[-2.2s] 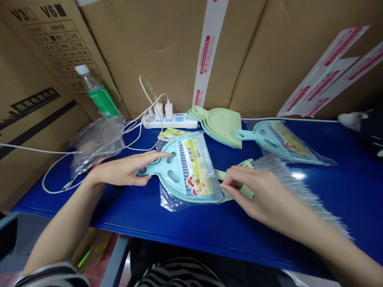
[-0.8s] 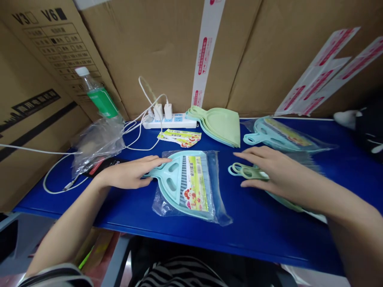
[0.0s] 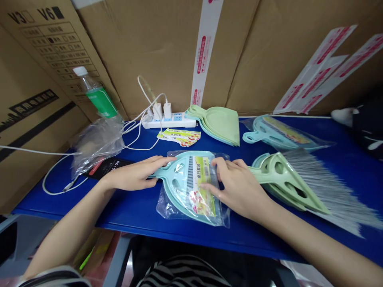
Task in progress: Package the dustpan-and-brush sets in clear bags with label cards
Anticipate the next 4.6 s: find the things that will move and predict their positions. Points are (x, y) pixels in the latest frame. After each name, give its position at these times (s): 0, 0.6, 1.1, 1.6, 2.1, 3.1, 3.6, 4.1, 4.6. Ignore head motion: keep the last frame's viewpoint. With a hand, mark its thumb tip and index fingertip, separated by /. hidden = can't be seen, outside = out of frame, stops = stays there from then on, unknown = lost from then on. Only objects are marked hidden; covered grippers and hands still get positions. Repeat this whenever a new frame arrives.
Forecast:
light blue dustpan: (189, 187) (185, 191) (186, 190) (186, 170) (193, 168) (198, 170) (195, 181) (190, 186) (181, 181)
light blue hand brush: (188, 182) (184, 184) (183, 184) (183, 166) (190, 163) (195, 164) (191, 176) (188, 181) (185, 174)
clear plastic bag: (194, 189) (197, 193) (197, 194) (196, 171) (204, 173) (102, 140) (104, 141) (102, 143) (98, 142)
yellow label card: (203, 185) (220, 159) (177, 136) (183, 137) stops
left hand: (156, 178)/(178, 159) (152, 181)/(175, 164) (151, 181)/(175, 168) (158, 167)/(176, 159) (164, 167)/(180, 152) (90, 151)/(99, 138) (116, 139)/(114, 140) (120, 138)/(116, 147) (122, 150)/(125, 146)
right hand: (202, 178)/(210, 171) (230, 143)/(222, 140) (189, 128)/(181, 126) (215, 156)/(209, 151) (208, 158)/(213, 130) (214, 154)/(225, 123) (210, 168)/(208, 134) (215, 169)/(199, 152) (175, 208)/(181, 200)

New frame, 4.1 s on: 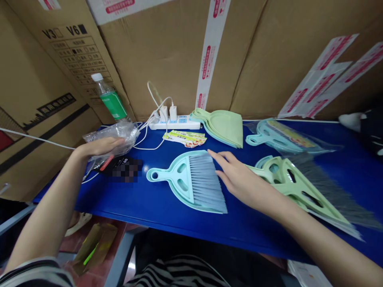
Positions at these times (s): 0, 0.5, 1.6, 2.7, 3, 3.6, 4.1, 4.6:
light blue dustpan: (193, 184) (185, 178) (204, 124) (233, 124) (243, 127) stops
light blue hand brush: (191, 179) (189, 171) hidden (332, 176) (326, 176) (350, 191) stops
light blue dustpan: (281, 138) (281, 138) (281, 138) (281, 138) (281, 138) (275, 133) (269, 127) (214, 133)
light blue hand brush: (278, 134) (278, 134) (278, 134) (278, 134) (278, 134) (274, 130) (268, 125) (213, 132)
clear plastic bag: (295, 138) (295, 138) (295, 138) (295, 138) (295, 138) (284, 131) (276, 124) (222, 129)
yellow label card: (291, 134) (291, 134) (291, 134) (291, 134) (291, 134) (282, 126) (253, 125) (219, 124)
left hand: (130, 137)/(125, 145) (132, 147)/(135, 144) (171, 128)/(173, 116) (213, 122)/(217, 118) (233, 177)/(238, 161) (209, 182)/(220, 173) (208, 182)/(218, 174) (204, 169)/(206, 148)
right hand: (217, 168)/(203, 151) (178, 202)/(184, 196) (326, 173)/(305, 176) (292, 192)/(282, 182) (285, 191)/(275, 180) (282, 141)/(285, 147) (280, 132)/(268, 135) (219, 154)/(212, 158)

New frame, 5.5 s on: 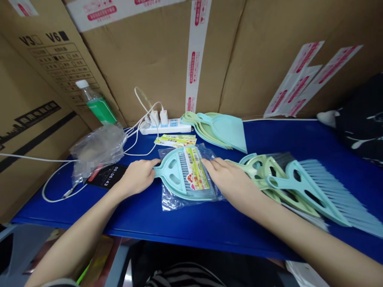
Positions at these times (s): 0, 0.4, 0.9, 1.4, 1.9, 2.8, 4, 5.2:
pile of green and blue brushes: (269, 179) (280, 177) (287, 174) (285, 178) stops
light blue dustpan: (184, 175) (181, 175) (185, 179) (188, 186) (188, 184) (188, 183) (188, 194) (194, 171)
light blue hand brush: (183, 170) (181, 169) (184, 174) (187, 180) (187, 179) (186, 178) (187, 188) (192, 166)
clear plastic bag: (191, 177) (192, 176) (195, 180) (200, 186) (198, 186) (197, 183) (201, 196) (203, 175)
yellow label card: (196, 168) (194, 168) (197, 172) (202, 179) (201, 178) (206, 171) (173, 140) (176, 139)
left hand: (150, 169)/(159, 162) (148, 168)/(154, 175) (149, 171)/(157, 176) (153, 172)/(160, 178) (153, 172)/(160, 177) (153, 173)/(161, 177) (155, 176)/(161, 182) (181, 194)/(179, 162)
right hand: (219, 170)/(201, 164) (235, 166)/(218, 164) (226, 162)/(220, 163) (221, 170)/(216, 176) (208, 167)/(217, 178) (210, 170)/(199, 157) (189, 142)/(182, 143) (208, 162)/(211, 141)

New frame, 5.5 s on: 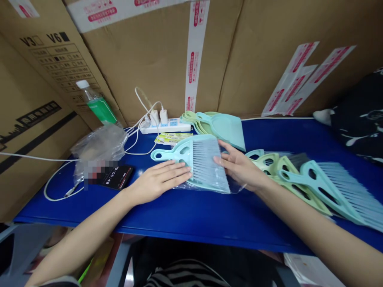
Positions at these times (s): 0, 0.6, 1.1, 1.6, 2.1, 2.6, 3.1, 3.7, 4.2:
light blue dustpan: (195, 165) (192, 175) (194, 174) (196, 178) (194, 179) (212, 116) (232, 126) (221, 125) (225, 126)
light blue hand brush: (193, 160) (189, 171) (191, 170) (193, 173) (200, 170) (206, 176) (199, 183) stops
clear plastic bag: (202, 170) (81, 114) (102, 144) stops
left hand: (175, 181)/(192, 177) (57, 146)/(80, 140) (101, 147)/(97, 158) (169, 180)/(170, 170) (176, 186)/(175, 173) (186, 121)/(183, 110) (211, 121)/(214, 115) (198, 117)/(204, 111) (194, 116)/(205, 104)
right hand: (207, 157)/(210, 139) (205, 164)/(203, 143) (205, 164)/(203, 145) (210, 170)/(203, 164) (196, 197)/(202, 198) (204, 205)/(209, 200) (190, 206)/(201, 200) (190, 206)/(198, 198) (193, 205)/(201, 197)

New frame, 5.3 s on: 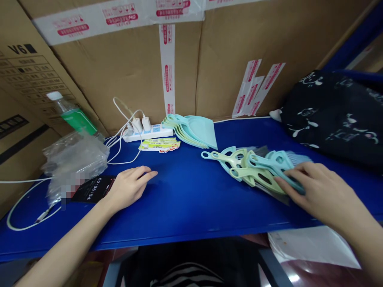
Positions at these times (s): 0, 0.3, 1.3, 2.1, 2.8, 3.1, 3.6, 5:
light blue hand brush: (281, 169) (277, 167) (251, 163) (240, 159) (251, 154) (252, 154) stops
light blue hand brush: (286, 166) (287, 166) (258, 162) (248, 157) (258, 151) (259, 151) (267, 156) (258, 152)
left hand: (145, 177)/(156, 175) (145, 177)/(155, 174) (146, 179)/(157, 176) (146, 179)/(156, 176) (154, 187)/(161, 186) unknown
right hand: (276, 177)/(282, 178) (274, 172)/(285, 176) (236, 169)/(249, 173) (225, 162)/(237, 168) (242, 165)/(250, 162) (249, 157)/(254, 162) (257, 163)/(261, 164) (233, 159)/(236, 139)

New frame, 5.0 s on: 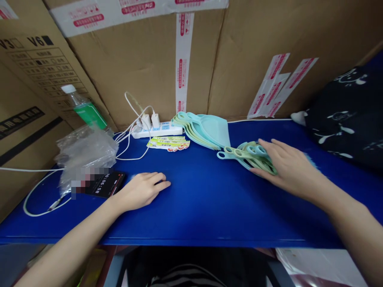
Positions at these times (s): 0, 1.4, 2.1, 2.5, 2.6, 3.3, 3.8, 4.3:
light blue hand brush: (278, 157) (292, 166) stops
left hand: (161, 186)/(169, 186) (174, 183)/(176, 180) (172, 182)/(175, 178) (173, 182)/(174, 181) (173, 182)/(174, 181) (171, 182)/(179, 178) (173, 181)/(178, 178) (177, 183)/(167, 187)
right hand: (248, 164)/(253, 142) (197, 176)/(194, 168) (197, 177)/(197, 176) (198, 178)/(196, 175) (198, 178)/(196, 175) (199, 178)/(189, 165) (198, 178)/(194, 175) (196, 173)/(204, 179)

